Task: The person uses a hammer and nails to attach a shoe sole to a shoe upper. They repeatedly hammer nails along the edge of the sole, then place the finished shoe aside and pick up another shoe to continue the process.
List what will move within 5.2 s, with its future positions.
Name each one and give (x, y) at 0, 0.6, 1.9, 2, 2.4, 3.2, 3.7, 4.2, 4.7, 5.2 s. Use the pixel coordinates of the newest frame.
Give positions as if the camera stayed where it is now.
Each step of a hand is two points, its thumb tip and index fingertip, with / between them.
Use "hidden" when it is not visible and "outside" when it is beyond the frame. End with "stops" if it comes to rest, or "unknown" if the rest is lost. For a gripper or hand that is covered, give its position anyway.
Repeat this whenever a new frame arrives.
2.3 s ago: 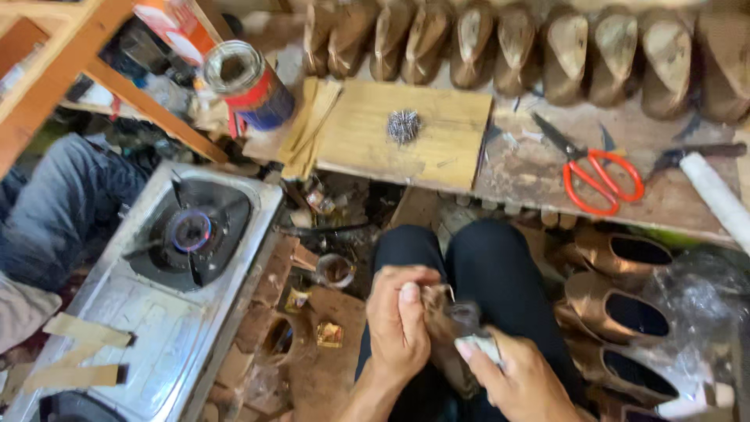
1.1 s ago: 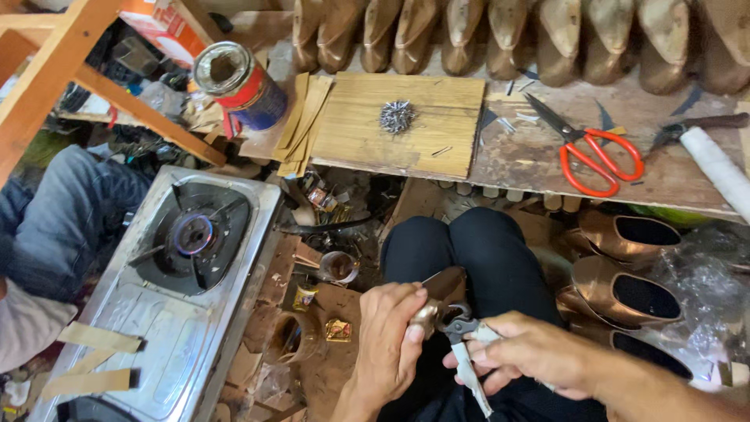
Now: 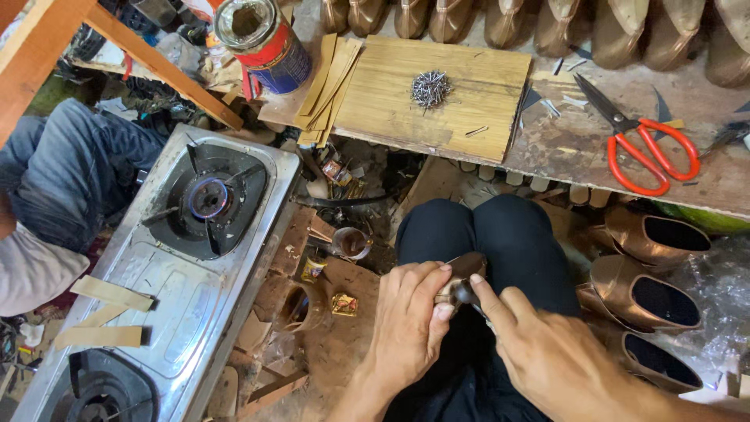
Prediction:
bronze shoe on a wooden last: (457, 277) (443, 254) (455, 272) (452, 272) (441, 272) (493, 243) (492, 244) (493, 245) (491, 246) (497, 242)
pincers with white-wrapped handles: (469, 297) (436, 273) (461, 337) (469, 344) (479, 355) (507, 378) (507, 378) hidden hidden hidden
hammer with white-wrapped handle: (734, 136) (734, 136) (734, 136) (734, 136) (734, 136) (734, 136) (712, 187) (520, 310) (527, 344) (471, 292)
left hand: (448, 306)/(445, 268) (408, 267)/(406, 239) (432, 311)/(441, 277) (436, 322)/(443, 284) (397, 299)/(407, 270) (452, 277)/(441, 230) (449, 277)/(442, 241) (450, 284)/(426, 233) stops
right hand: (505, 343)/(481, 278) (454, 300)/(440, 248) (459, 346)/(457, 299) (462, 356)/(458, 308) (492, 377)/(475, 328) (684, 206)/(712, 175) (686, 210)/(719, 189) (505, 325)/(512, 277) (481, 319)/(482, 272) (467, 313)/(469, 282)

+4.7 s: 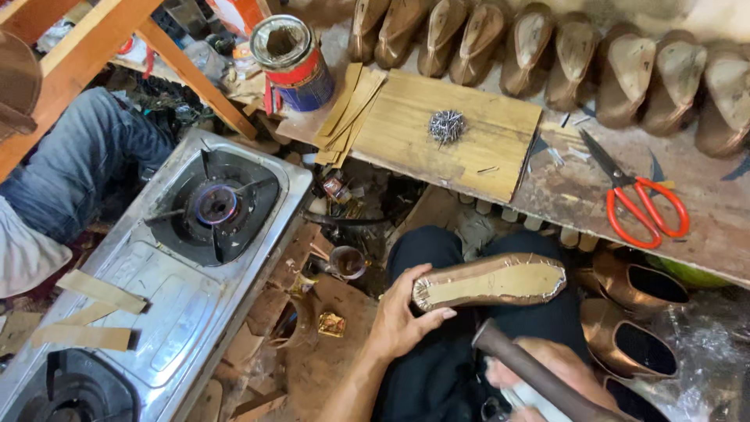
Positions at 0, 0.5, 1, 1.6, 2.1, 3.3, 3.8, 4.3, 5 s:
bronze shoe on a wooden last: (489, 284) (494, 280) (492, 282) (507, 289) (501, 297) (439, 288) (491, 304) (498, 324) (500, 325)
pincers with white-wrapped handles: hidden hidden hidden hidden hidden hidden outside (528, 397) (536, 384)
hammer with white-wrapped handle: (533, 387) (474, 329) (523, 327) (571, 321) (743, 378) outside outside stops
left hand: (447, 317)/(427, 267) (443, 313)/(429, 263) (448, 317)/(431, 266) (472, 317)/(467, 264) (466, 326)/(464, 271) (396, 288)/(470, 290) (458, 334)/(454, 273) (490, 350)/(503, 298) (488, 344)/(496, 295)
right hand: (478, 355)/(482, 309) (461, 347)/(464, 316) (520, 356)/(525, 315) (555, 352)/(560, 325) (632, 378)/(626, 335) (694, 303)/(710, 288) outside/(492, 408) (533, 417)/(512, 398) (523, 389)/(511, 374)

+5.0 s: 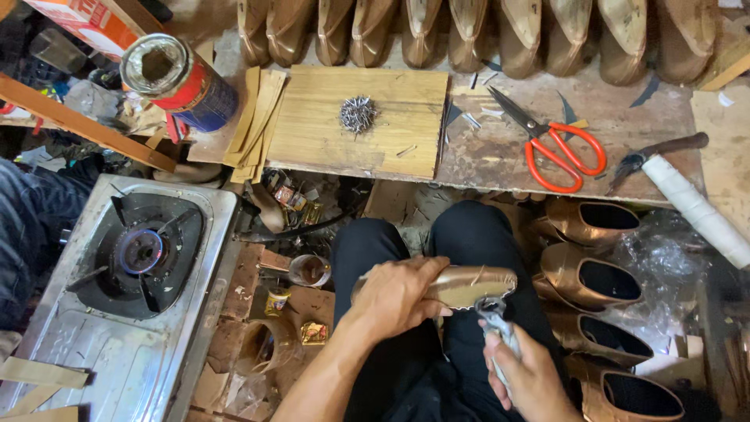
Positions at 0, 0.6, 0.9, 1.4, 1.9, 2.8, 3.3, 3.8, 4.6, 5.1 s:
bronze shoe on a wooden last: (451, 287) (456, 273) (438, 267) (442, 247) (446, 246) (446, 248) (445, 250) (439, 252) (453, 246) (405, 248)
pincers with white-wrapped handles: (498, 334) (399, 119) (418, 98) (464, 122) stops
hammer with white-wrapped handle: (686, 197) (686, 197) (686, 197) (648, 163) (633, 332) (515, 291) (579, 335) (533, 279) (679, 159) (674, 152)
left hand: (443, 308)/(442, 259) (455, 292)/(458, 228) (444, 295)/(443, 231) (435, 285)/(428, 211) (439, 288)/(433, 211) (436, 286)/(433, 214) (436, 293)/(431, 219) (432, 290)/(426, 217) (451, 292)/(438, 213) (354, 240)/(436, 241)
right hand: (490, 341)/(479, 330) (418, 133)/(414, 115) (418, 111)/(426, 82) (625, 173)/(662, 147) (608, 328)/(577, 302) (519, 320)/(524, 295) (543, 336)/(525, 314) (531, 313)/(539, 293) (669, 206)/(699, 188) (475, 301)/(475, 278)

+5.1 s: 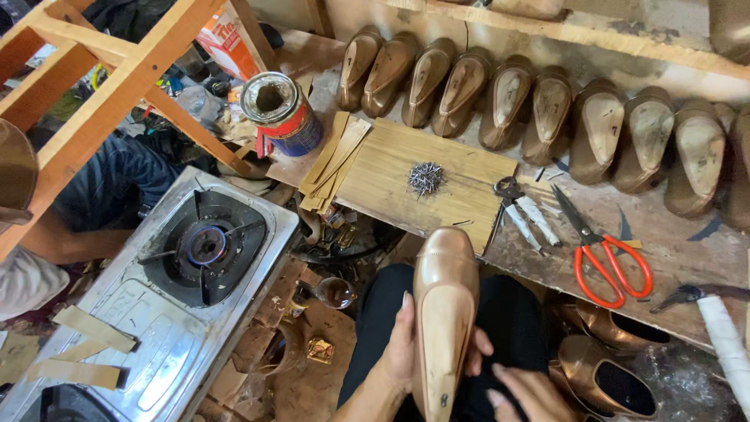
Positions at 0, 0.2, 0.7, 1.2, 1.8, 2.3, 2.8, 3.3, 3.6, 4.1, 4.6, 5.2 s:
bronze shoe on a wooden last: (444, 319) (443, 308) (457, 304) (548, 263) outside outside stops
wooden shoe last with insole: hidden hidden hidden outside outside outside outside (378, 262) (205, 186) (161, 249) (283, 298) (443, 322)
left hand: (397, 295)/(474, 319) (401, 279)/(474, 291) (412, 270)/(494, 281) (466, 305)/(475, 289) (464, 321)/(467, 312) (465, 326)/(467, 316) (466, 331)/(466, 311) (378, 286)/(387, 267) (218, 220)/(200, 221) (167, 250)/(142, 249) (275, 325)/(248, 343) (283, 304)/(266, 273)
right hand: (493, 382)/(499, 359) (472, 397)/(487, 371) (489, 403)/(508, 368) (544, 330)/(601, 293) outside (507, 59)/outside (579, 86)/(653, 20) (445, 328)/(472, 283) (449, 320)/(451, 282) (446, 372)/(433, 337) (414, 364)/(416, 320) (456, 353)/(455, 307)

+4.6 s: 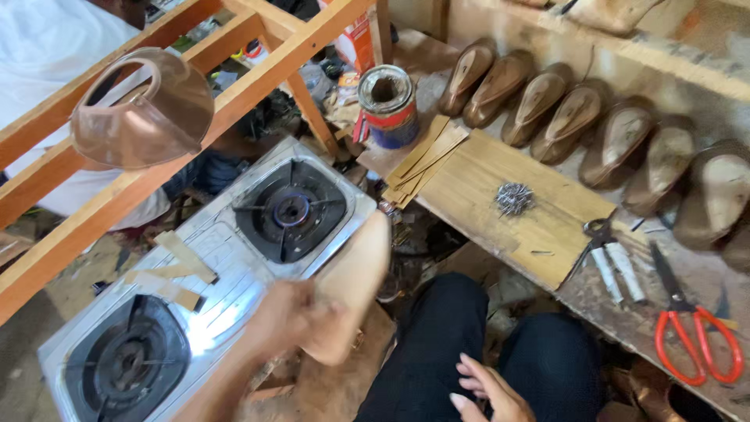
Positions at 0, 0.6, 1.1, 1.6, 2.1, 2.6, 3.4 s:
wooden shoe last with insole: (349, 287) (498, 357) (515, 386) stops
bronze shoe upper: (142, 110) hidden hidden hidden (641, 297) (604, 293) (604, 293)
left hand: (336, 309)/(306, 318) (358, 295)/(350, 262) unknown
right hand: (452, 388)/(463, 345) (502, 392)/(510, 345) outside outside outside outside outside

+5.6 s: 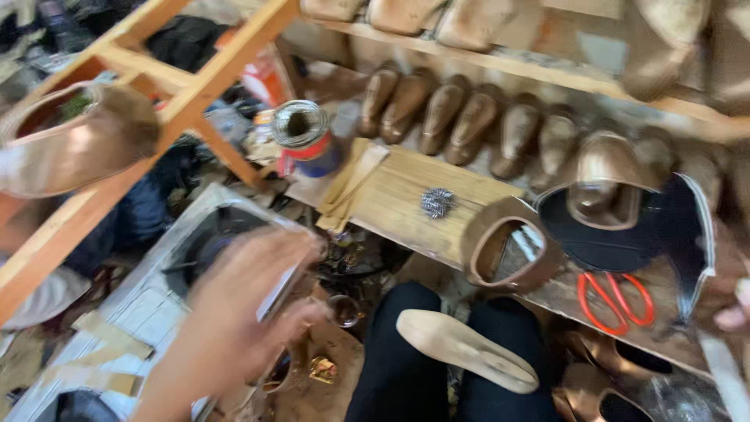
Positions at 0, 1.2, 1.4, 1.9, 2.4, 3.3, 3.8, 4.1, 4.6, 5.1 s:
bronze shoe upper: (511, 244) (511, 244) (511, 244) (511, 244) (501, 272) (462, 257) (453, 366) (479, 373) (473, 366) (468, 363)
bronze shoe upper: (76, 138) (76, 138) (76, 138) (76, 138) (139, 89) (146, 104) (146, 104) hidden hidden hidden
bronze shoe upper: (604, 199) (449, 217) (184, 244) outside (13, 239) (21, 216) hidden hidden hidden hidden
bronze shoe upper: (686, 240) (707, 265) (622, 264) (655, 281) (694, 301) stops
left hand: (316, 315)/(308, 251) (394, 311)/(351, 213) (243, 341)/(109, 320) (41, 228)/outside (147, 116)/(128, 79) (118, 242)/(70, 213) (389, 337)/(399, 325) (415, 338)/(422, 326) (405, 334)/(404, 339) (402, 331)/(398, 337)
right hand: (721, 296)/(724, 283) (687, 314)/(709, 295) (600, 296)/(611, 276) (504, 310)/(502, 283) (468, 313)/(465, 274) (509, 342)/(505, 309) outside/(513, 415) outside/(544, 395) outside/(535, 383) (527, 413)/(535, 383)

